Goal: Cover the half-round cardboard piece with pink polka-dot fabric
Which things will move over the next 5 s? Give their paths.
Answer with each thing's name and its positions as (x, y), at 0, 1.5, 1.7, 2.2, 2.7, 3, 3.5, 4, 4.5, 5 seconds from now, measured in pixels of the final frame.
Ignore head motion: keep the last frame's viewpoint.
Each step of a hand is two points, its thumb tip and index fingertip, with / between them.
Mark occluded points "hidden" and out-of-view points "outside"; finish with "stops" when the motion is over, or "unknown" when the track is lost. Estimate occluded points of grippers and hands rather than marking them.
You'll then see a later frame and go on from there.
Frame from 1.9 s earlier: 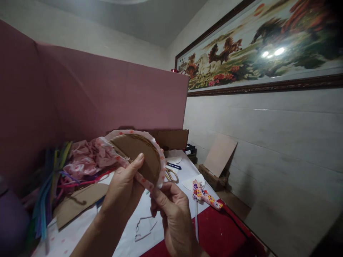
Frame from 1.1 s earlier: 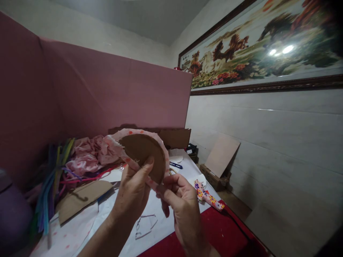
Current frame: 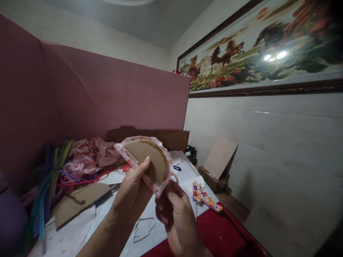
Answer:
half-round cardboard covered with pink polka-dot fabric: (147, 158) (154, 164) (152, 164) (151, 162) stops
left hand: (151, 158)/(154, 149) (160, 163)/(162, 158) (158, 162)/(158, 152) (157, 161)/(158, 153) (154, 162)/(155, 154) (154, 162)/(155, 154) (153, 160)/(156, 153) (155, 160)/(156, 153) (155, 159)/(156, 152) (153, 161)/(153, 152)
right hand: (165, 181)/(165, 189) (170, 177)/(167, 196) (181, 178)/(168, 196) (165, 181)/(163, 195) (162, 195)/(159, 199) (159, 194)/(160, 204) (162, 194)/(159, 205) (158, 199)/(159, 206) (160, 195)/(160, 206) (158, 200)/(157, 204)

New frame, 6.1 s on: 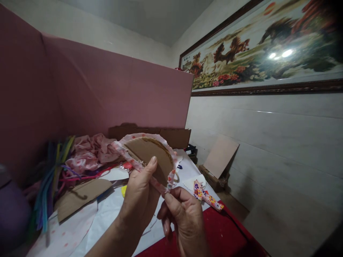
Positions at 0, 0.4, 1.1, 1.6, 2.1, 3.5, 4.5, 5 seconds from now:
half-round cardboard covered with pink polka-dot fabric: (148, 156) (149, 157) (151, 159) (152, 161) (156, 160) (148, 167) (151, 161) (163, 163)
left hand: (156, 156)/(161, 149) (157, 157)/(159, 149) (158, 158)/(158, 150) (159, 161)/(158, 152) (161, 158)/(161, 146) (152, 164)/(149, 162) (156, 159)/(155, 154) (168, 163)/(169, 152)
right hand: (165, 189)/(164, 201) (165, 188)/(165, 203) (174, 186)/(165, 201) (169, 182)/(164, 200) (183, 177)/(182, 182) (163, 191)/(164, 193) (178, 177)/(175, 188) (182, 174)/(178, 187)

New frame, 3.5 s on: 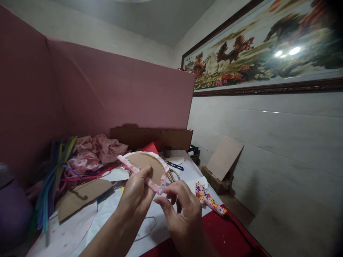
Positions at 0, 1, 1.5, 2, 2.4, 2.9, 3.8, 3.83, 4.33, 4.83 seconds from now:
half-round cardboard covered with pink polka-dot fabric: (147, 168) (149, 163) (162, 165) (162, 167) (161, 167) (160, 166) (169, 174) stops
left hand: (151, 166)/(148, 164) (154, 161)/(154, 156) (167, 165)/(168, 154) (170, 167)/(172, 157) (170, 166)/(173, 162) (169, 165)/(172, 156) (177, 174)/(177, 158) (178, 174)/(177, 159) (180, 172)/(182, 163) (174, 169)/(177, 157)
right hand: (161, 194)/(162, 197) (177, 180)/(174, 191) (181, 177)/(177, 191) (186, 178)/(178, 194) (182, 175)/(179, 197) (193, 176)/(179, 193) (198, 174)/(192, 200) (199, 174)/(193, 202) (186, 178)/(190, 201) (189, 178)/(188, 204)

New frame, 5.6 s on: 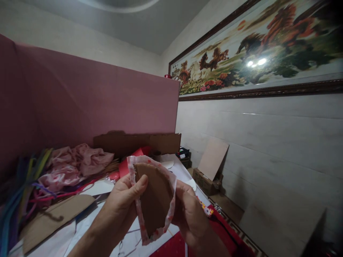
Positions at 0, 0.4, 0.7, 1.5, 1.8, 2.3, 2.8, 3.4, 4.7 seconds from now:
right hand: (171, 178)/(164, 191) (172, 185)/(167, 204) (172, 187)/(169, 213) (167, 185)/(172, 209) (173, 182)/(171, 206) (169, 187)/(168, 203) (170, 187)/(169, 204) (178, 176)/(174, 190) (168, 182)/(168, 190)

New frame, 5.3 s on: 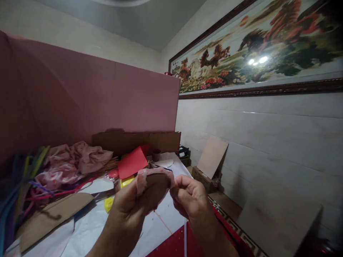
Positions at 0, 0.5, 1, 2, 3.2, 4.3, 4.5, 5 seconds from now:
half-round cardboard covered with pink polka-dot fabric: (153, 187) (151, 197) (156, 201) (154, 203) (160, 183) (153, 177) stops
left hand: (161, 188)/(167, 181) (155, 179)/(160, 169) (156, 181)/(162, 174) (156, 178)/(162, 173) (162, 180)/(166, 192) (157, 176)/(159, 190) (158, 177)/(159, 191) (156, 176)/(158, 188)
right hand: (168, 185)/(173, 194) (174, 174)/(173, 188) (172, 178)/(172, 198) (182, 176)/(167, 194) (179, 175)/(170, 185) (180, 184)/(170, 202) (168, 189)/(171, 204) (165, 193)/(171, 205)

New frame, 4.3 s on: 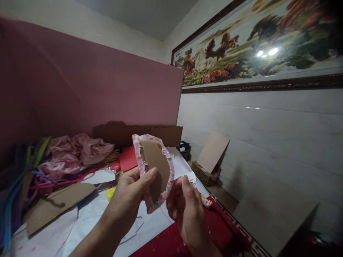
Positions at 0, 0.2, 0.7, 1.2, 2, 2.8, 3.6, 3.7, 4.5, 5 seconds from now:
half-round cardboard covered with pink polka-dot fabric: (154, 170) (155, 171) (153, 169) (152, 168) (149, 165) (144, 164) (174, 203) (177, 200) (180, 176) (170, 168)
left hand: (159, 169)/(160, 183) (160, 170)/(161, 184) (158, 169)/(160, 180) (156, 166)/(157, 178) (153, 165)/(160, 173) (149, 163)/(152, 166) (161, 183)/(176, 189) (150, 176)/(167, 177) (154, 170)/(158, 171) (165, 176)/(165, 190)
right hand: (182, 177)/(171, 195) (169, 182)/(173, 196) (167, 186)/(172, 198) (175, 179)/(169, 191) (161, 190)/(161, 198) (162, 182)/(156, 196) (182, 181)/(177, 183) (182, 178)/(182, 184) (192, 182)/(188, 182) (194, 185)/(183, 179)

